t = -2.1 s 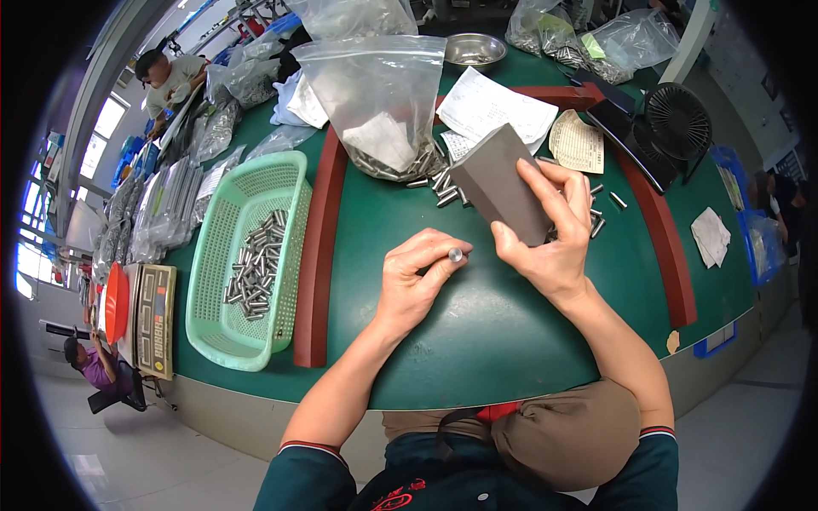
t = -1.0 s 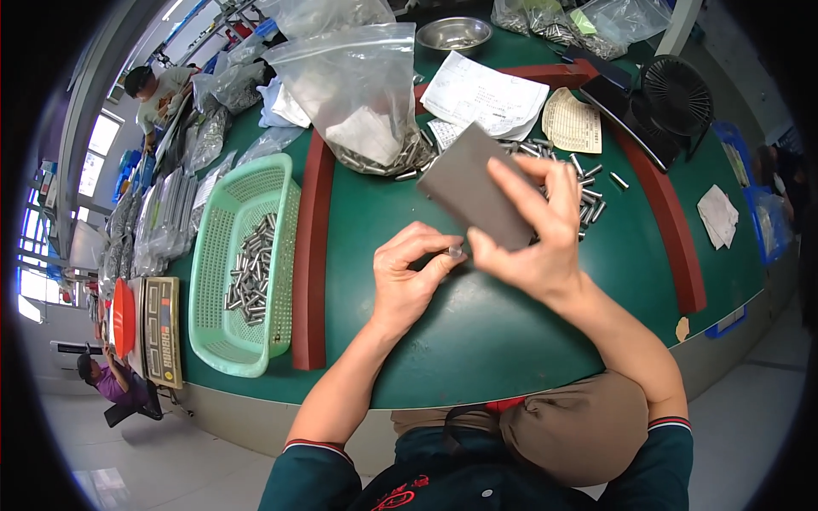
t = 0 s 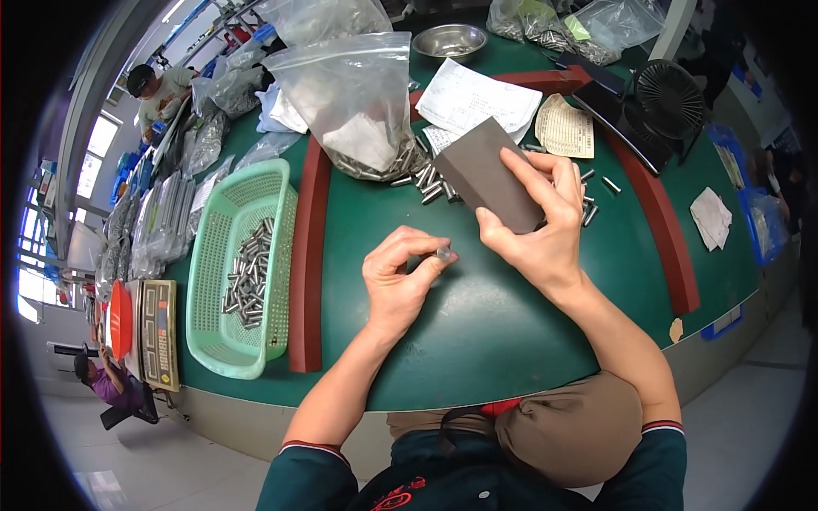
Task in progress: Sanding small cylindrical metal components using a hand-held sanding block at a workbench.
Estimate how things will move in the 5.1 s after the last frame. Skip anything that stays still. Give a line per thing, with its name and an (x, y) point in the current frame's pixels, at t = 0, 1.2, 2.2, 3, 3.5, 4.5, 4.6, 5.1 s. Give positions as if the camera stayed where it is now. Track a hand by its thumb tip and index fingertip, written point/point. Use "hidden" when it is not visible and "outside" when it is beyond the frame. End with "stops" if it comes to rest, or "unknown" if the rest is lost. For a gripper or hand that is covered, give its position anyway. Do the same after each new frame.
dark gray-brown sanding block: (489, 178) (483, 184) (490, 192) (480, 190) (468, 199) (448, 234) (481, 186) (503, 169)
small metal cylinder: (444, 254) (422, 238) (403, 238) (423, 227) (452, 255) (439, 282) (453, 259) (442, 252)
left hand: (449, 254)/(445, 243) (427, 243)/(424, 236) (409, 233)/(398, 231) (428, 241)/(426, 224) (442, 265)/(447, 255) (442, 261)/(449, 256) (441, 265)/(447, 261) (443, 257)/(456, 250)
right hand: (476, 220)/(494, 159) (477, 232)/(486, 167) (482, 239)/(488, 179) (480, 237)/(487, 171) (476, 238)/(475, 170) (465, 262)/(461, 197) (471, 246)/(475, 178) (495, 208)/(511, 147)

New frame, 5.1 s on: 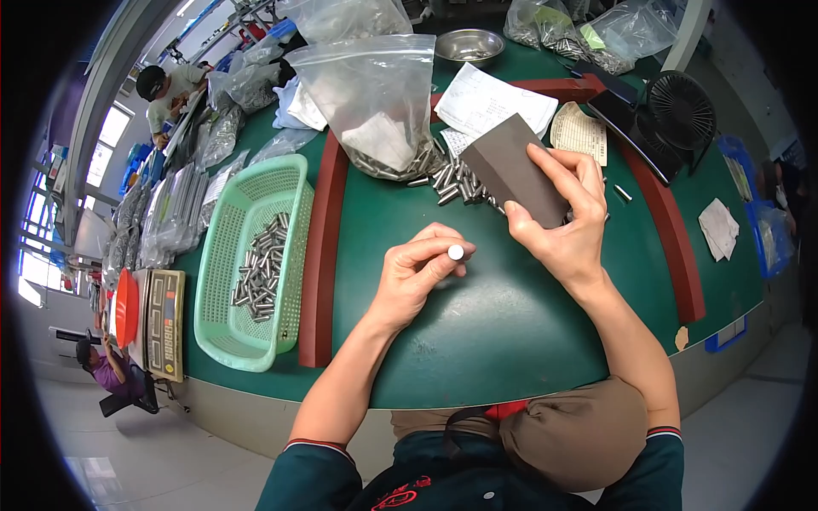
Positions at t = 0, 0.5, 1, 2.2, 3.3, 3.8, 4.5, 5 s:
dark gray-brown sanding block: (516, 174) (522, 172) (521, 172) (529, 169) (579, 136) (576, 137) (571, 142) (544, 154)
small metal cylinder: (455, 253) (446, 239) (443, 243) (349, 217) hidden hidden hidden hidden
small metal cylinder: hidden hidden hidden hidden (526, 245) (520, 248) (448, 211) (441, 211)
left hand: (456, 258)/(469, 251) (436, 239)/(457, 232) (430, 236)/(451, 221) (340, 215)/(352, 225) (510, 247)/(511, 230) (510, 254)/(509, 241) (428, 217)/(435, 218) (426, 218)/(431, 216)
right hand: (508, 212)/(525, 153) (513, 208)/(530, 152) (513, 209)/(530, 153) (525, 200)/(540, 147) (559, 155)/(589, 118) (560, 160)/(587, 120) (558, 163)/(582, 123) (534, 186)/(555, 135)

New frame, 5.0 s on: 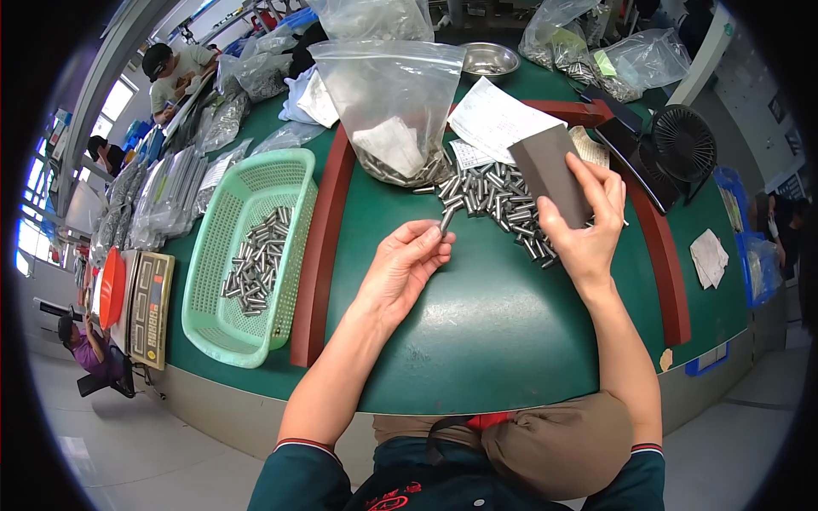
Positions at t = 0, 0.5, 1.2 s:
dark gray-brown sanding block: (552, 176) (502, 217) (532, 194)
small metal cylinder: (446, 221) (458, 227) (472, 224)
left hand: (431, 227)/(435, 226) (453, 238)/(461, 220) (480, 244)/(471, 209)
right hand: (539, 206)/(565, 159) (505, 257)/(506, 196) (536, 235)/(533, 174)

